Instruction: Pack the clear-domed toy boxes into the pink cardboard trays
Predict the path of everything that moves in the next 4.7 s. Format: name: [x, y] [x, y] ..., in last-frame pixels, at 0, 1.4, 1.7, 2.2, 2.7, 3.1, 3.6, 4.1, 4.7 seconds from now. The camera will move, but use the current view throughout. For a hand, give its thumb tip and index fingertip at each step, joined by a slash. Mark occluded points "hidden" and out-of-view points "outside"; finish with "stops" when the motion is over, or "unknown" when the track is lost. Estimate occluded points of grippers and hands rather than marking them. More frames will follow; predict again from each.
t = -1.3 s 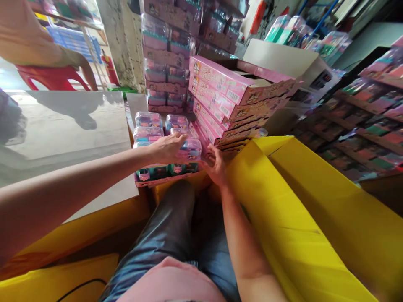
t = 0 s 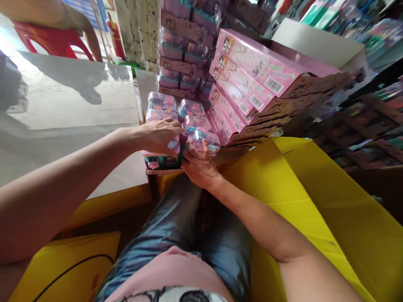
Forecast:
teal toy box with clear dome: [200, 146] [213, 137] [226, 150] [229, 156] [208, 146] [208, 146] [199, 148] [201, 146] [198, 145]
left hand: [176, 154]/[185, 136] [177, 153]/[191, 125] [178, 152]/[192, 133] [176, 152]/[184, 145] [185, 156]/[185, 143] [184, 152]/[193, 133] [180, 151]/[188, 145] [177, 151]/[183, 143] [181, 155]/[188, 141]
right hand: [183, 166]/[180, 161] [227, 136]/[228, 120] [241, 145]/[239, 133] [255, 147]/[241, 143] [226, 148]/[233, 130] [220, 148]/[224, 127] [206, 153]/[208, 135] [188, 165]/[184, 163] [192, 158]/[189, 148]

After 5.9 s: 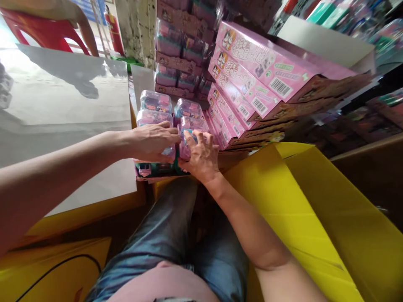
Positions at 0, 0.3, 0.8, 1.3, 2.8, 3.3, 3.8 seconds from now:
teal toy box with clear dome: [194, 147] [195, 149] [192, 154] [192, 154] hidden [83, 105] [28, 47]
pink cardboard tray of teal toy boxes: [173, 147] [173, 147] [173, 147] [173, 147] hidden [45, 100] outside
left hand: [171, 160]/[178, 144] [174, 159]/[183, 139] [176, 113]/[170, 101] [176, 123]/[176, 116] unknown
right hand: [180, 158]/[185, 132] [177, 160]/[188, 130] [187, 105]/[197, 99] [176, 125]/[179, 117] unknown

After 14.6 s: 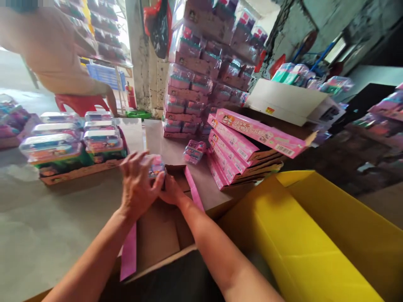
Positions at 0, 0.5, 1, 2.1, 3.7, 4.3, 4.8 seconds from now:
pink cardboard tray: [161, 222] [168, 221] [167, 222] [167, 217] hidden [156, 227] [156, 229]
pink toy box with clear dome: [155, 170] [149, 170] [149, 170] [149, 170] [149, 170] [149, 170] [139, 183]
pink toy box with clear dome: [195, 152] [197, 150] [198, 150] [193, 181] [176, 181] [173, 174] [177, 174]
right hand: [153, 189]/[154, 177] [169, 195]/[165, 192] [170, 200]/[169, 194] [188, 194]/[201, 171] unknown

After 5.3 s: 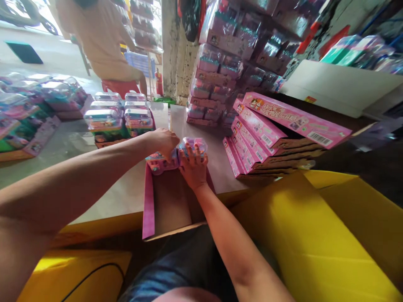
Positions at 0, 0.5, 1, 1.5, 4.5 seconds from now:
left hand: [170, 161]/[174, 147] [173, 159]/[178, 148] [175, 161]/[177, 149] [181, 153]/[191, 130] unknown

